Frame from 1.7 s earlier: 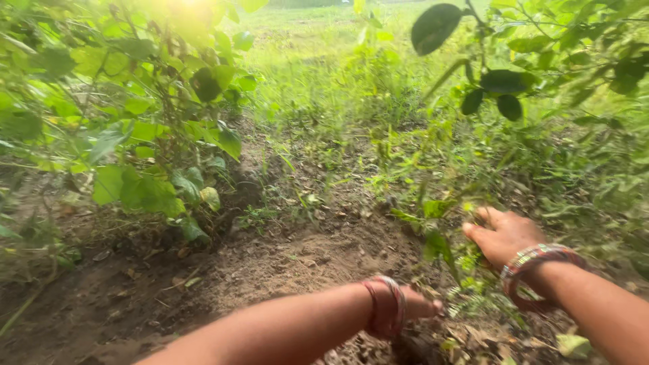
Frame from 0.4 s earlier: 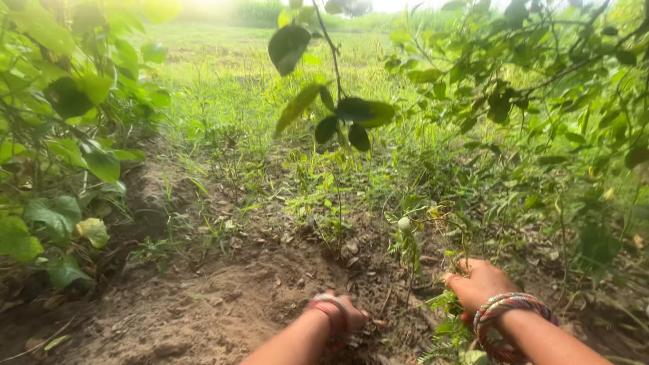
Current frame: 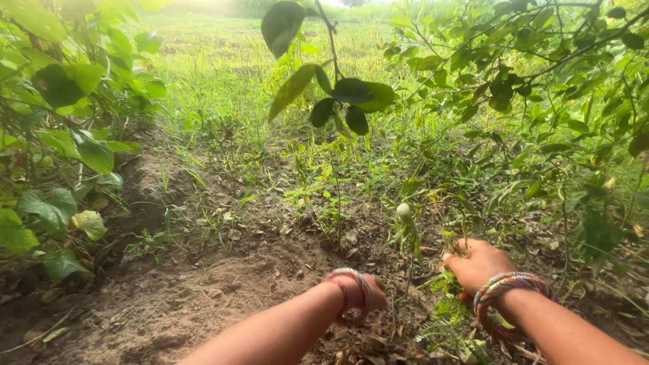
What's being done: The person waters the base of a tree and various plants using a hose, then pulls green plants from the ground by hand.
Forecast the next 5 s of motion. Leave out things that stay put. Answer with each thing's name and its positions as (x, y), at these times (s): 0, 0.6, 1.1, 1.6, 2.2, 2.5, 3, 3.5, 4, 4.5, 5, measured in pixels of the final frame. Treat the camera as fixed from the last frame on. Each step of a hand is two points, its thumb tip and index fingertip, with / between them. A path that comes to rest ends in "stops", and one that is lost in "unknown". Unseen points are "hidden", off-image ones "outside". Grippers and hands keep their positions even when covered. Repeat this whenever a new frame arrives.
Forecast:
bunch of green weeds: (449, 309) (459, 364) outside outside outside outside (344, 361) outside outside outside outside
left hand: (375, 308)/(374, 306) outside/(414, 363) outside outside outside outside (250, 347)/(267, 341) outside (317, 356)/(326, 353) outside outside/(300, 359)
right hand: (445, 257)/(455, 248) (441, 282)/(455, 268) (429, 276)/(441, 261) (370, 274)/(382, 263) (383, 280)/(390, 276) (398, 269)/(409, 251) (363, 258)/(375, 244) (365, 277)/(376, 263) (361, 280)/(369, 271) (347, 287)/(357, 273) (372, 296)/(381, 279)

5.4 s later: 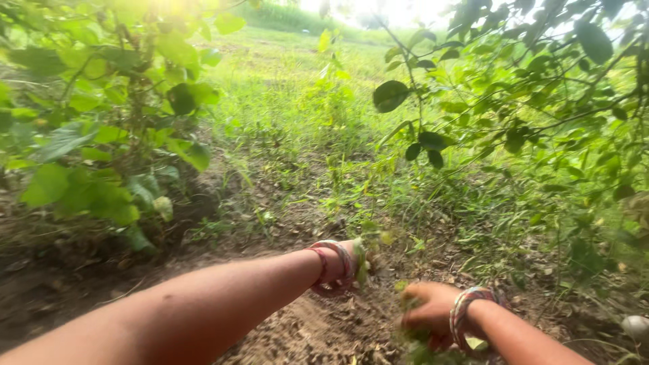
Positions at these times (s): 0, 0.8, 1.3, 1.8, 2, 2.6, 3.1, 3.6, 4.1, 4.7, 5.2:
bunch of green weeds: (421, 340) (397, 271) (397, 271) (402, 354) outside hidden hidden outside stops
small leafy green sprig: (363, 259) (417, 242) (387, 289) (360, 332) stops
thin dry stick: outside outside outside outside outside outside outside (475, 353) (462, 331) outside (527, 344)
left hand: (360, 291)/(364, 289) (423, 263)/(427, 260) (388, 308)/(392, 306) (397, 338)/(371, 332) (414, 352)/(385, 358) (484, 318)/(463, 319) (466, 346)/(464, 342) (482, 339)/(469, 325) (453, 271)/(462, 272) (510, 361)/(511, 327) (506, 312)/(500, 308)
right hand: (407, 324)/(403, 309) (438, 292)/(432, 287) (430, 309)/(426, 312) (419, 317)/(414, 320) (430, 313)/(423, 314) (479, 302)/(467, 302) outside/(470, 363) (488, 307)/(489, 301) (494, 342)/(491, 343) (517, 330)/(514, 330) outside

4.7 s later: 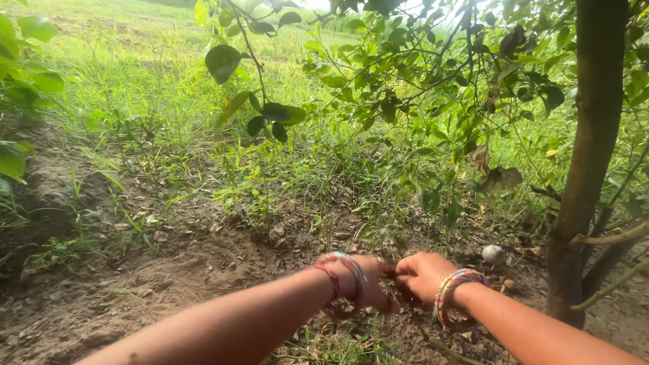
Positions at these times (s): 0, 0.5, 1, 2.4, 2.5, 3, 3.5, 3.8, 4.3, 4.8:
thin dry stick: (410, 312) (407, 292) (422, 317) hidden hidden hidden hidden hidden hidden hidden
left hand: (392, 312)/(394, 280) (388, 268)/(385, 265) (406, 268)/(413, 273) (438, 361)/(443, 342) outside/(433, 348) (382, 299)/(375, 292) (267, 339)/(283, 325) (340, 280)/(350, 256) (386, 239)/(387, 233) (361, 258)/(358, 256)
right hand: (400, 281)/(398, 282) (415, 313)/(413, 320) (438, 317)/(429, 309) outside/(421, 328) (460, 363)/(411, 324) (448, 329)/(444, 323) (368, 270)/(362, 246) (368, 242)/(360, 237) (390, 251)/(395, 254) (353, 278)/(353, 277)

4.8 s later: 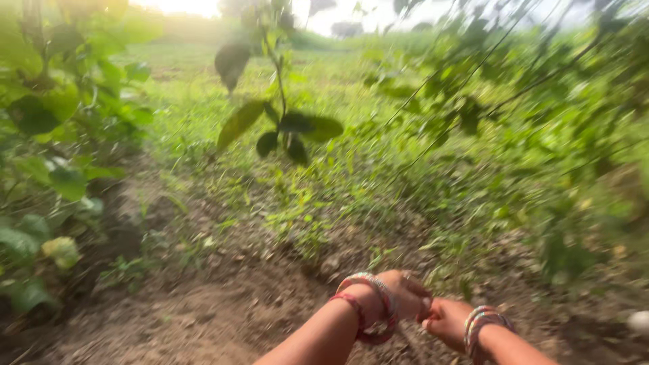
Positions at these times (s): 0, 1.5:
left hand: (435, 310)/(431, 304) outside/(497, 357)
right hand: (426, 328)/(426, 327) (496, 364)/(494, 362)

